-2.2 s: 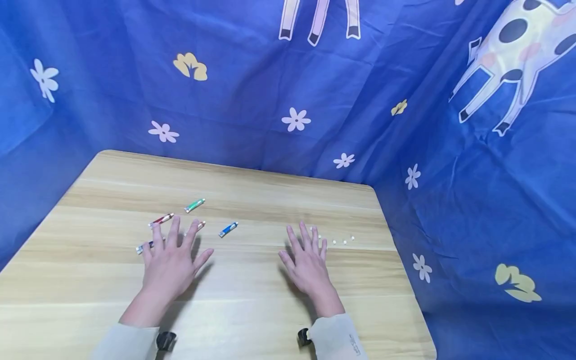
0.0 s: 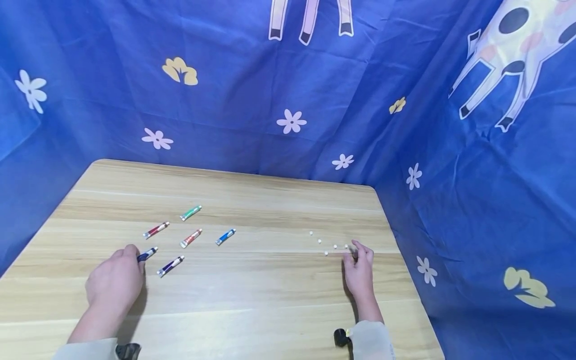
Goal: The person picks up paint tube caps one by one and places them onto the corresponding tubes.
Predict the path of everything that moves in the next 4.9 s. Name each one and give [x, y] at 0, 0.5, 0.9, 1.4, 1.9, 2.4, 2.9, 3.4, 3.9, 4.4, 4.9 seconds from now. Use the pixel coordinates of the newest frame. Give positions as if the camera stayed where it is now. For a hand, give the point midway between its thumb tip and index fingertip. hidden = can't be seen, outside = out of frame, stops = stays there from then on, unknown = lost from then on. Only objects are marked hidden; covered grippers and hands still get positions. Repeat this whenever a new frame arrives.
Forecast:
dark blue paint tube: [146, 255] [146, 248] [151, 249] [152, 244] [151, 243] [150, 242] [150, 243] [151, 242] [147, 246] [160, 248] [163, 247]
small white tube cap: [354, 242] [354, 242] [354, 242] [354, 242] [354, 240] [353, 240] [353, 240] [355, 240] [362, 240] [370, 238] [375, 239]
left hand: [118, 262] [116, 255] [117, 253] [123, 252] [122, 251] [123, 250] [124, 251] [123, 250] [119, 250] [140, 250] [145, 253]
right hand: [334, 248] [347, 245] [347, 239] [344, 238] [341, 239] [340, 239] [340, 239] [342, 239] [348, 236] [356, 237] [361, 237]

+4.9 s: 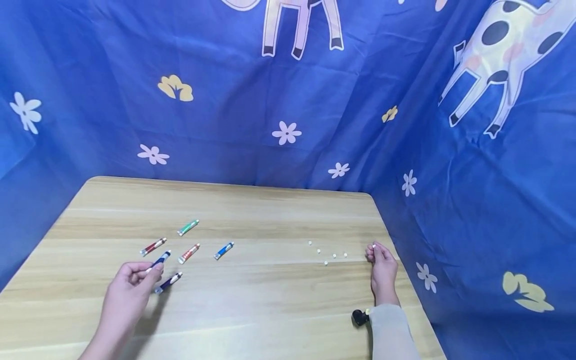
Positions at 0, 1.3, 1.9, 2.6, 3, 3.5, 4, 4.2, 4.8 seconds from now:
dark blue paint tube: [160, 260] [168, 252] [177, 253] [188, 251] [199, 249] [204, 250] [210, 254] [214, 254] [223, 256]
small white tube cap: [373, 246] [370, 241] [358, 241] [348, 238] [337, 238] [328, 238] [316, 240] [311, 240] [298, 246]
left hand: [142, 267] [144, 261] [153, 258] [163, 255] [174, 256] [179, 255] [187, 257] [190, 257] [198, 259]
right hand: [360, 245] [355, 242] [343, 242] [334, 239] [323, 239] [312, 239] [300, 241] [295, 242] [283, 248]

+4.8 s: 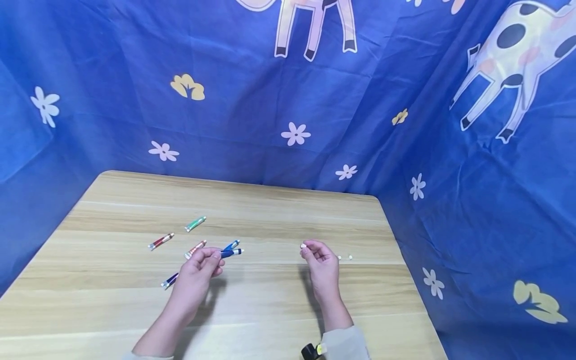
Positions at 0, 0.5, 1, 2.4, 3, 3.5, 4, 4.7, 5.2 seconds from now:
dark blue paint tube: [229, 253] [237, 258] [241, 263] [253, 269] stops
small white tube cap: [303, 246] [290, 254] [280, 260] [266, 268] [264, 269] [265, 270] stops
left hand: [205, 255] [210, 259] [216, 264] [228, 270] [228, 272] stops
right hand: [288, 247] [275, 255] [265, 262] [249, 269] [249, 269] [248, 271] [251, 275] [254, 271] [249, 278]

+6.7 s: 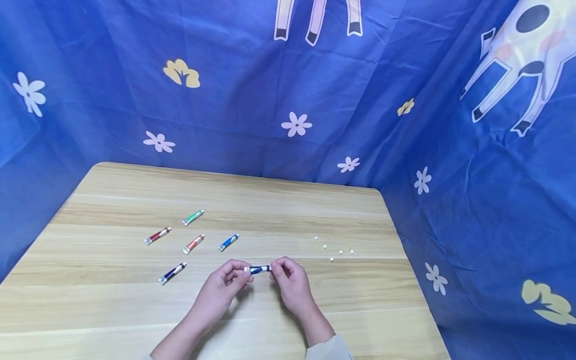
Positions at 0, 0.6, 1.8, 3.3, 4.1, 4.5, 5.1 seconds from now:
dark blue paint tube: [257, 269] [258, 272] [256, 279] [259, 271] [259, 264] [259, 259] [261, 254]
small white tube cap: [271, 268] [272, 271] [270, 277] [271, 272] [270, 264] [271, 259] [271, 254]
left hand: [235, 272] [237, 275] [238, 284] [241, 275] [241, 267] [241, 263] [242, 257]
right hand: [254, 269] [256, 274] [255, 279] [258, 272] [312, 244] [341, 242] [346, 242]

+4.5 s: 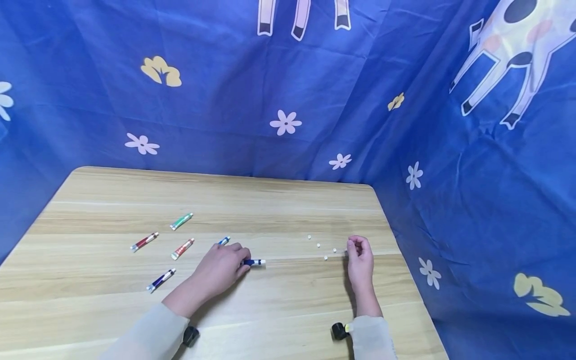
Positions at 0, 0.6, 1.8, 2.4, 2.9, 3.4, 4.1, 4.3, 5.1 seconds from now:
dark blue paint tube: [252, 262] [254, 257] [256, 239] [251, 230] [250, 221] [250, 216] stops
small white tube cap: [264, 262] [264, 256] [264, 239] [260, 231] [258, 221] [258, 217] stops
left hand: [233, 267] [234, 261] [234, 242] [230, 232] [230, 222] [230, 217] [228, 213] [226, 213] [206, 242]

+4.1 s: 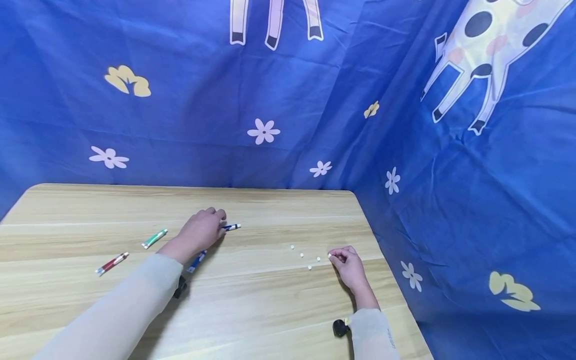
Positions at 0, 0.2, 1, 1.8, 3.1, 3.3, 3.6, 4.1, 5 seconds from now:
light blue paint tube: [197, 261] [197, 261] [202, 255] [192, 264] [180, 265] [183, 266] [181, 267] [185, 268] [194, 271]
small white tube cap: [329, 255] [330, 255] [331, 254] [334, 252] [339, 248] [340, 248] [340, 246] [336, 244] [321, 243]
left hand: [208, 226] [205, 225] [184, 258] [175, 269] [162, 265] [163, 266] [163, 269] [166, 270] [176, 274]
right hand: [315, 257] [315, 256] [316, 255] [319, 253] [325, 249] [326, 249] [326, 247] [320, 246] [305, 246]

